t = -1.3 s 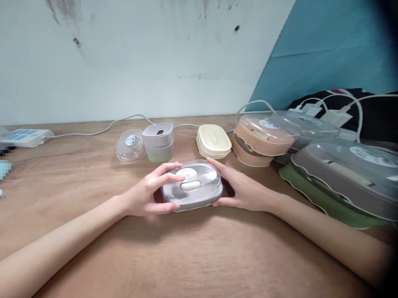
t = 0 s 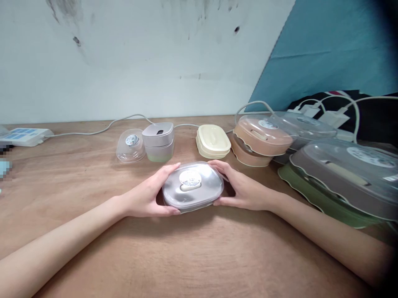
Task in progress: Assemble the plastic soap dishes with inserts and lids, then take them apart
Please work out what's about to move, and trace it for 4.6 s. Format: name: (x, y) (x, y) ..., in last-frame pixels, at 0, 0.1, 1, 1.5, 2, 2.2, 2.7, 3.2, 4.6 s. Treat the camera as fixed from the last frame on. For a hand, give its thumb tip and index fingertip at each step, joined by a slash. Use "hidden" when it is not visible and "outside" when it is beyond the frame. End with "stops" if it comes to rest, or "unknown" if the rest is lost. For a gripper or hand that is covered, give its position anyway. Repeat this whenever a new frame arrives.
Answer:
clear lid with sticker: (192, 183) (192, 184) (200, 185) (215, 183) (255, 180) (274, 178) (286, 185) stops
lavender soap dish with cream base: (193, 190) (193, 191) (200, 193) (214, 191) (253, 190) (270, 189) (283, 194) stops
left hand: (177, 212)/(183, 164) (177, 213)/(183, 165) (180, 213)/(181, 162) (176, 198)/(183, 166) (179, 196)/(185, 170) (178, 196)/(185, 170) (180, 200)/(186, 178) unknown
right hand: (213, 203)/(206, 165) (213, 202)/(207, 165) (220, 210)/(207, 170) (230, 210)/(228, 169) unknown

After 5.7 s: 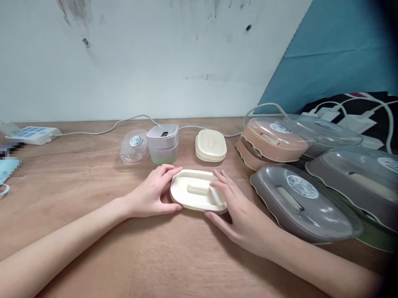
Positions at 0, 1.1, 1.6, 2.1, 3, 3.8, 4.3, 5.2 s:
cream soap dish base: (198, 190) (197, 194) (197, 193) (196, 193) (197, 193) (195, 193) (198, 201) (195, 211)
lavender slotted insert: (163, 136) (163, 136) (163, 136) (163, 136) (166, 136) (172, 160) (186, 183) (193, 192)
left hand: (180, 207)/(185, 168) (181, 215)/(190, 175) (181, 216)/(190, 176) (171, 130)/(161, 104) (175, 142)/(165, 141) (171, 195)/(172, 173) (173, 207)/(179, 190) (176, 218)/(193, 191)
right hand: (210, 211)/(207, 189) (208, 210)/(210, 175) (209, 210)/(209, 174) (208, 211)/(208, 175) (208, 211)/(208, 175) (208, 211)/(209, 173) (207, 212)/(209, 171) (206, 219)/(201, 179)

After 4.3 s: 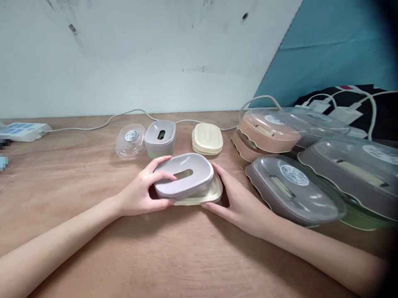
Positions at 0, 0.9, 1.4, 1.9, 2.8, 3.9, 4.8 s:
cream soap dish base: (196, 192) (193, 201) (192, 199) hidden hidden hidden hidden
lavender slotted insert: (183, 175) (190, 184) (191, 181) (190, 182) (191, 182) (189, 185) (187, 190)
clear lid with sticker: (131, 139) (131, 139) (131, 139) (131, 139) (131, 137) (184, 179) (186, 183)
left hand: (171, 199)/(177, 182) (175, 209)/(191, 182) (175, 204)/(180, 164) (144, 153)/(127, 126) (135, 144)/(125, 133) (167, 209)/(180, 173) (173, 214)/(185, 177)
right hand: (205, 202)/(206, 163) (203, 209)/(198, 171) (206, 200)/(203, 167) (206, 200)/(203, 168) (206, 200)/(202, 167) (205, 202)/(211, 159) (205, 205)/(203, 162)

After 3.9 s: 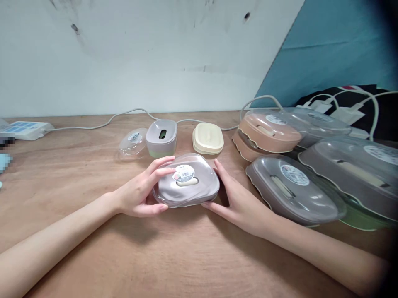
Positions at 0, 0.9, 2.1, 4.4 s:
lavender slotted insert: (189, 184) (187, 189) (186, 192) (325, 189)
clear lid with sticker: (185, 178) (186, 182) (186, 185) (332, 176)
left hand: (168, 207)/(180, 172) (173, 212)/(185, 176) (172, 225)/(185, 179) (176, 202)/(186, 177)
right hand: (205, 201)/(211, 158) (205, 204)/(204, 162) (205, 205)/(204, 164) (223, 227)/(215, 192)

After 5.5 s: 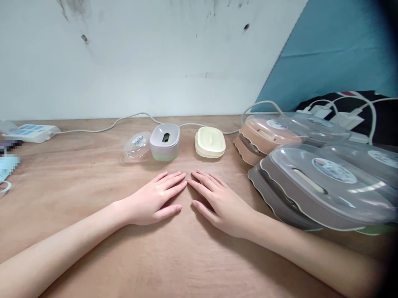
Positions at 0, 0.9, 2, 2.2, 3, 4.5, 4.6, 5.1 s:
cream soap dish base: (210, 139) (210, 139) (195, 150) (200, 141) (190, 183) stops
lavender slotted insert: (165, 138) (165, 138) (165, 138) (165, 138) (165, 138) (167, 137) (167, 137) (169, 122)
cream soap dish base: hidden (209, 153) (194, 164) (197, 150) stops
left hand: (181, 208)/(189, 183) (181, 208)/(189, 184) (181, 207)/(188, 185) (179, 202)/(186, 180) (179, 200)/(188, 182) (177, 138)/(170, 137) (179, 142)/(170, 137) (176, 138)/(167, 120)
right hand: (195, 202)/(187, 180) (206, 171)/(215, 151) (205, 167)/(201, 164) (212, 164)/(207, 163) (211, 201)/(207, 176) (203, 198)/(203, 169) stops

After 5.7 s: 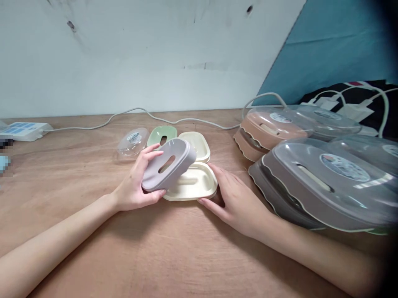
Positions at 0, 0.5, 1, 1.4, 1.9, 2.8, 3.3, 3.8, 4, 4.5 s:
cream soap dish base: (189, 182) (195, 187) (193, 194) (190, 199) (188, 200) hidden hidden hidden hidden hidden
lavender slotted insert: (169, 165) (178, 178) (180, 177) (184, 181) (185, 182) stops
clear lid with sticker: (132, 142) (132, 142) (132, 142) (132, 142) (132, 142) (132, 142) (132, 142) (130, 137) (126, 133) (163, 163)
left hand: (164, 187)/(166, 153) (169, 205)/(180, 172) (172, 211)/(180, 170) (168, 209)/(183, 170) (170, 210)/(186, 185) (160, 172)/(164, 146) (146, 156)/(137, 138) (136, 142)/(124, 130) (136, 147)/(120, 124) (164, 184)/(167, 148)

